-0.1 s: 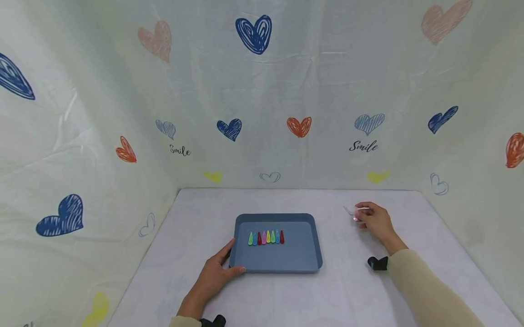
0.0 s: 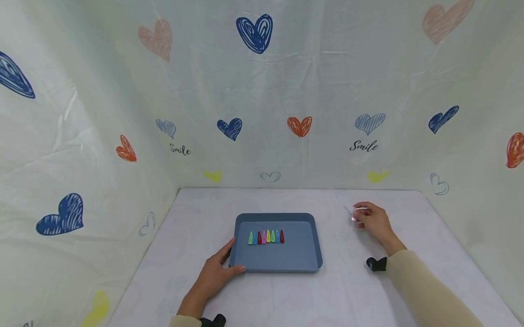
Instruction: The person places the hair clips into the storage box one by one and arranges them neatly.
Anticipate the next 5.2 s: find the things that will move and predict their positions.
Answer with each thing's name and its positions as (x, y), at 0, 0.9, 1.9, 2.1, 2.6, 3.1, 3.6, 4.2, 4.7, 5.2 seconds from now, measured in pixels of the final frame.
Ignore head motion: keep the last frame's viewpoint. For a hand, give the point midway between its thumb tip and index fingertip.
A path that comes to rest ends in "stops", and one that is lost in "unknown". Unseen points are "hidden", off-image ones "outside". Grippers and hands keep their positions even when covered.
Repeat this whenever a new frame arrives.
light pink hair clip: (355, 215) (339, 216) (297, 224) (291, 228) (286, 235) stops
right hand: (354, 211) (337, 211) (295, 221) (288, 225) (284, 231) (286, 233) (284, 234) (285, 228) (302, 211) (345, 198)

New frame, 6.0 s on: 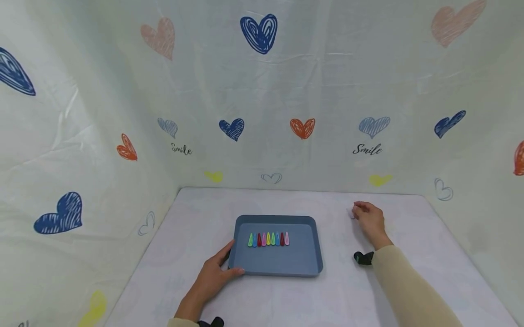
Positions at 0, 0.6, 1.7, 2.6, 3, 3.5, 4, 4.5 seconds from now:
pale lavender hair clip: (352, 213) (352, 211) (357, 213) (335, 215) (317, 218) (295, 230) (291, 237) (291, 238)
right hand: (354, 206) (351, 208) (358, 209) (333, 210) (315, 213) (293, 226) (289, 232) (290, 235)

